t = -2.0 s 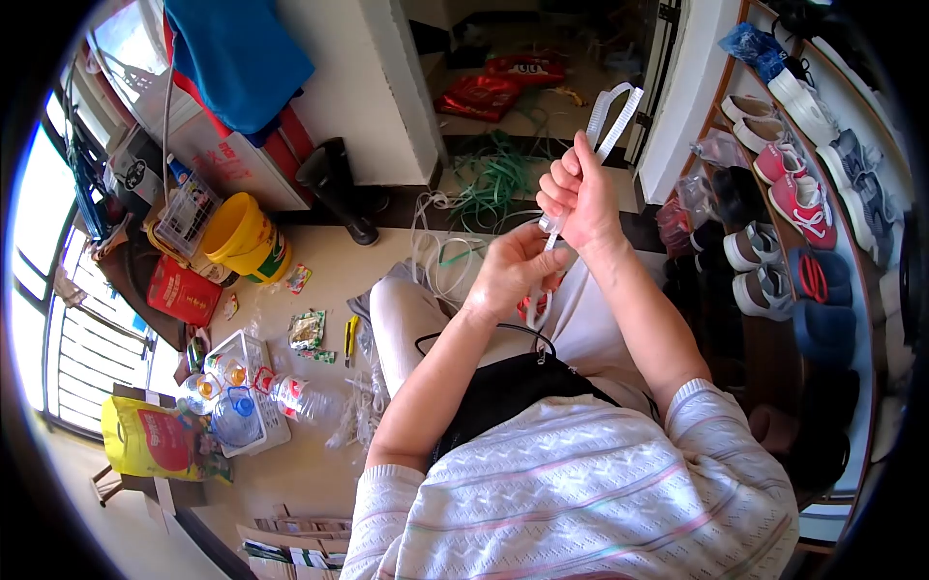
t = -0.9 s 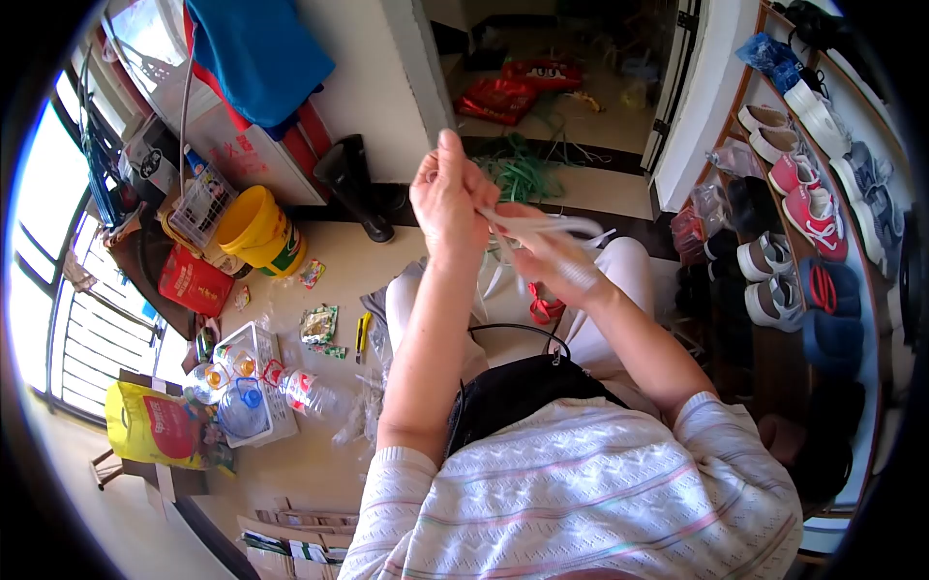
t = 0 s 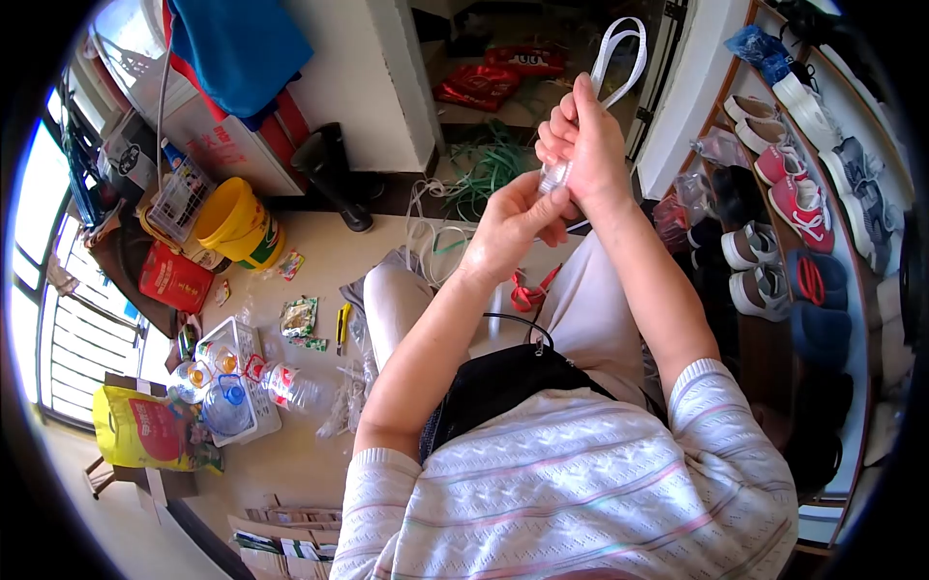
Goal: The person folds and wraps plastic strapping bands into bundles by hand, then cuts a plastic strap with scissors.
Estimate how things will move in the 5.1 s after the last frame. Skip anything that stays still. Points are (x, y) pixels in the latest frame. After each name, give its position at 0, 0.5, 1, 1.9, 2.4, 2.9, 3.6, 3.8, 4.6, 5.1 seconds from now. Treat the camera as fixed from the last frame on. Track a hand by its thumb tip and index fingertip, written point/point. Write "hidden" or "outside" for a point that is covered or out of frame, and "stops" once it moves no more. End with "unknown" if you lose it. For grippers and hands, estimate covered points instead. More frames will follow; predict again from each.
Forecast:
folded white plastic strap bundle: (588, 109) (578, 117) (565, 74) (599, 145) (550, 226) (581, 143) (569, 162) (569, 225) (558, 214) (541, 202)
left hand: (558, 186)/(565, 189) (566, 209)/(552, 205) (538, 121)/(507, 118) (522, 170)/(517, 136) (556, 207)/(543, 197) (564, 229)/(555, 225) (566, 230)/(580, 211) (545, 230)/(551, 217) (549, 196)/(562, 191) (502, 154)/(527, 185)
right hand: (591, 76)/(576, 119) (576, 94)/(566, 144) (579, 68)/(541, 79) (592, 147)/(603, 181) (562, 230)/(568, 220) (583, 157)/(599, 152) (573, 171)/(595, 167) (572, 251)/(584, 242) (555, 190)/(558, 234) (568, 247)/(578, 267)

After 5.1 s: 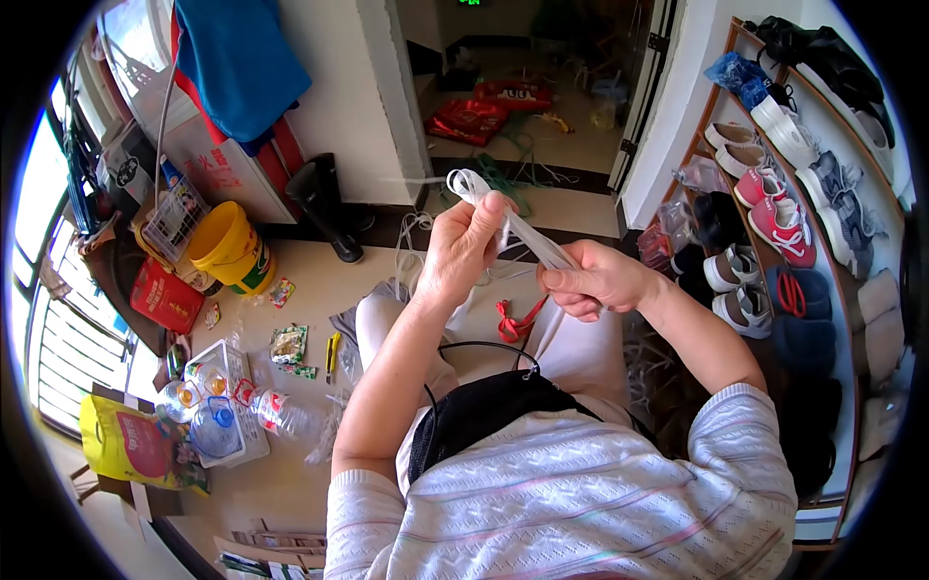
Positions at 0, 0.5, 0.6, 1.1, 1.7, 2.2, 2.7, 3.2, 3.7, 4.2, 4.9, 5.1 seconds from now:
folded white plastic strap bundle: (525, 233) (536, 188) (536, 257) (550, 179) (565, 164) (526, 195) (519, 155) (548, 324) (531, 182) (517, 309) (516, 164) (517, 174)
left hand: (490, 190)/(512, 218) (528, 274)/(533, 255) (507, 249)/(509, 236) (536, 277)/(542, 265) (560, 333)/(574, 304) (540, 264)/(558, 264) (555, 239)/(558, 251) (508, 323)/(516, 320) (564, 304)/(578, 297) (507, 260)/(508, 267) (542, 293)/(553, 311) (527, 276)/(524, 242)
right hand: (550, 274)/(560, 293) (558, 205)/(576, 215) (556, 263)/(569, 258) (573, 203)/(591, 205) (584, 195)/(599, 200) (563, 223)/(572, 222) (544, 182)/(529, 179) (580, 320)/(570, 316) (544, 205)/(551, 209) (548, 312)/(542, 299) (545, 186)/(537, 198) (541, 193)/(532, 205)

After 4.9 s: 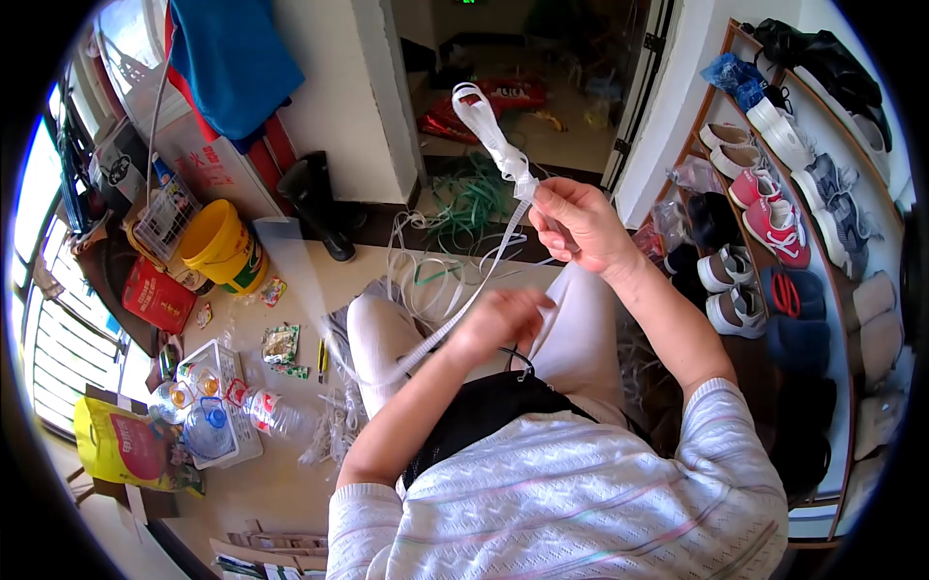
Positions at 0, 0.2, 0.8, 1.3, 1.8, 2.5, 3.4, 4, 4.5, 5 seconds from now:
folded white plastic strap bundle: (512, 164) (513, 174) (500, 287) (523, 272) (539, 279) (520, 286) (525, 321) (528, 352) (506, 268) (502, 261)
left hand: (537, 294)/(547, 312) (522, 278)/(520, 244) (485, 255)/(489, 238) (509, 290)/(510, 281) (518, 321)/(524, 326) (495, 274)/(502, 263) (494, 277)/(497, 278) (502, 322)/(510, 315) (510, 282)/(521, 280) (501, 269)/(509, 269)
right hand: (542, 186)/(533, 198) (537, 194)/(528, 206) (533, 286)/(525, 275) (550, 271)/(557, 260) (574, 276)/(568, 274) (555, 287)/(556, 279) (563, 313)/(558, 307) (560, 336)/(566, 332) (522, 279)/(525, 281) (516, 276)/(527, 276)

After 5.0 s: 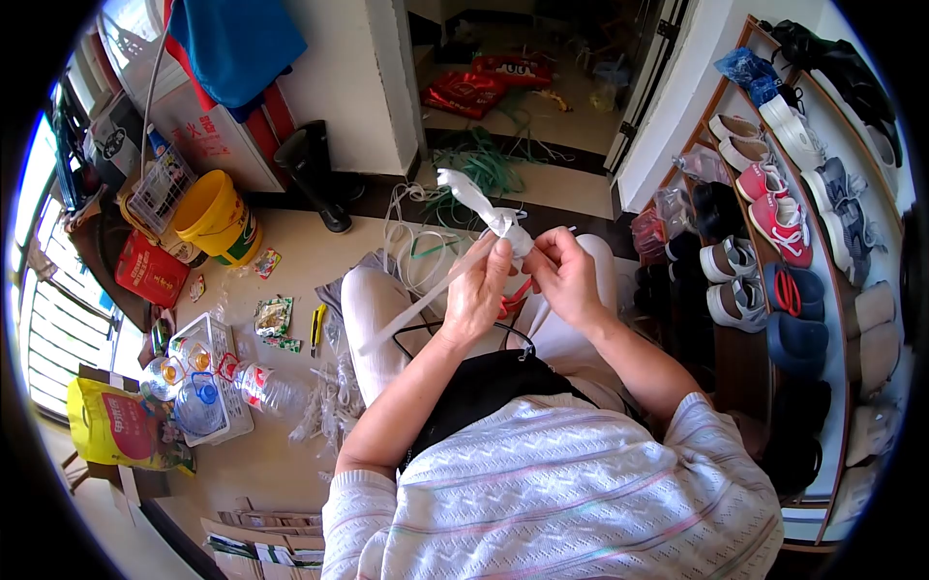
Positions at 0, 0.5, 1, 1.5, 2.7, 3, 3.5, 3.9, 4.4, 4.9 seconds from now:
folded white plastic strap bundle: (509, 235) (503, 250) (538, 311) (486, 252) (490, 247) (492, 244) (502, 248) (510, 249) stops
left hand: (509, 242)/(517, 243) (507, 252)/(521, 270) (545, 311)/(541, 320) (472, 249)/(510, 249) (470, 243)/(506, 239) (471, 245)/(507, 234) (483, 248)/(516, 239) (494, 255)/(513, 244) (501, 254)/(514, 248) (509, 258)/(522, 251)
right hand: (524, 251)/(535, 251) (546, 224)/(535, 235) (521, 263)/(514, 256) (562, 264)/(536, 265) (551, 239)/(538, 257) (536, 275)/(539, 307) (538, 287)/(548, 316) (539, 283)/(542, 308) (535, 264)/(529, 285) (537, 259)/(531, 270)

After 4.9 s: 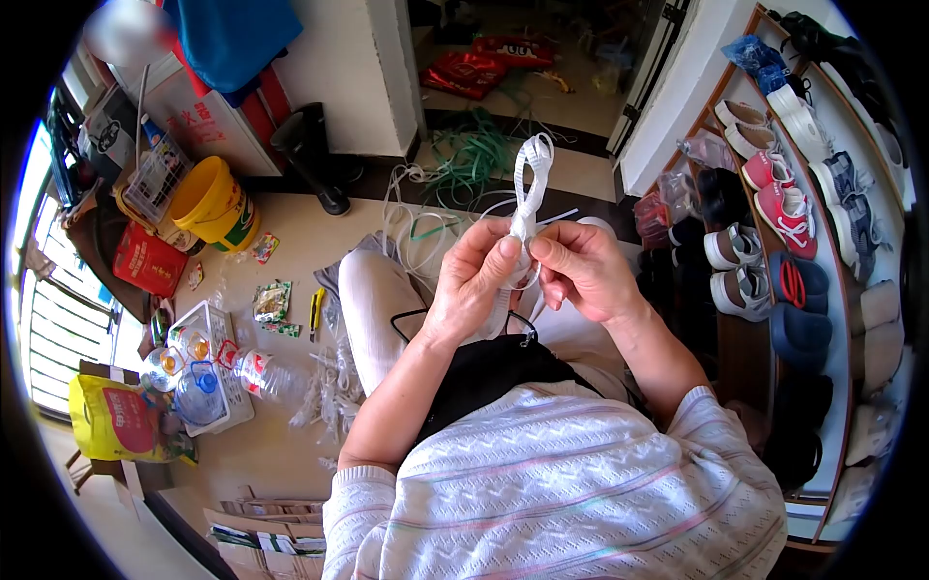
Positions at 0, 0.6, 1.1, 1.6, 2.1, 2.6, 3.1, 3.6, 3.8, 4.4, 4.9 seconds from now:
folded white plastic strap bundle: (521, 232) (529, 234) (533, 237) (541, 246) (532, 243) (385, 224) hidden hidden hidden hidden hidden
long loose white plastic strap: (420, 239) (420, 239) (420, 239) (420, 239) (420, 239) (420, 239) (420, 239) (420, 239) (420, 239) (422, 226) (396, 115)
left hand: (513, 241)/(526, 234) (523, 246)/(528, 231) (531, 247)/(528, 232) (534, 254)/(543, 250) (520, 243)/(529, 249) (402, 257)/(396, 237) (309, 378)/(292, 376) (371, 160)/(365, 153) (393, 159)/(389, 154) (400, 177)/(400, 170) (422, 168)/(416, 158)
right hand: (542, 242)/(536, 254) (550, 239)/(541, 247) (559, 232)/(546, 237) (586, 174)/(591, 183) (579, 166)/(592, 177) (571, 179)/(570, 183) (581, 203)/(581, 205) (577, 207)/(580, 208) (560, 200)/(563, 203) (447, 241)/(463, 241) (439, 131)/(430, 133)

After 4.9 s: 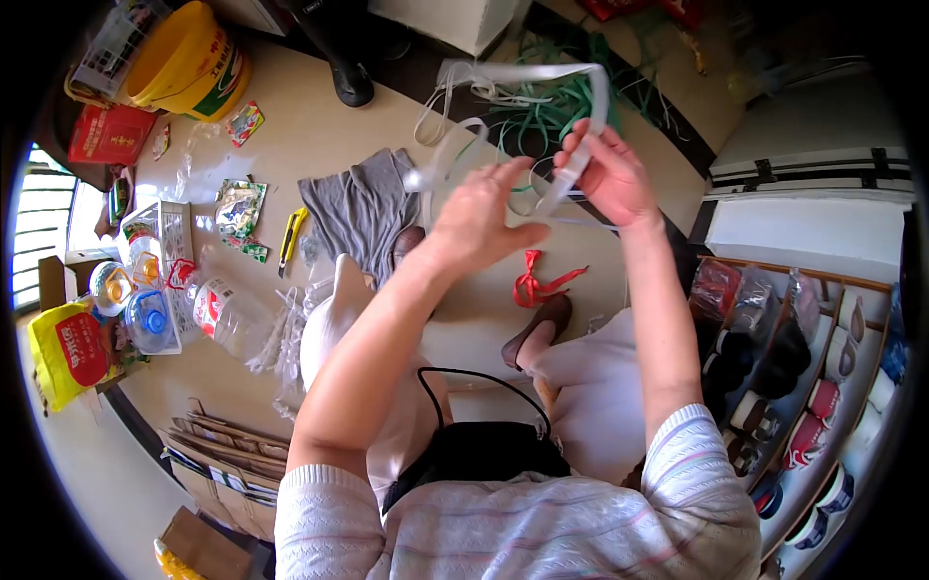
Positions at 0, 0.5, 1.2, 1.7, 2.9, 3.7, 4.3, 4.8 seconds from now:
long loose white plastic strap: (559, 109) (657, 265) (644, 227) (670, 195) (705, 235) (716, 259) (722, 237) (660, 223)
left hand: (535, 205)/(530, 172) (541, 256)/(531, 250) (576, 232)/(573, 217) (538, 202)/(537, 180) (547, 229)/(537, 229) (623, 277)/(612, 285) (662, 255)/(667, 257) (642, 236)/(651, 229)
right hand: (596, 136)/(577, 127) (774, 243)/(771, 229) (707, 240)/(711, 220) (731, 218)/(722, 210) (797, 267)/(794, 252) (743, 218)/(734, 220) (778, 369)/(777, 361) (765, 495)/(772, 489)

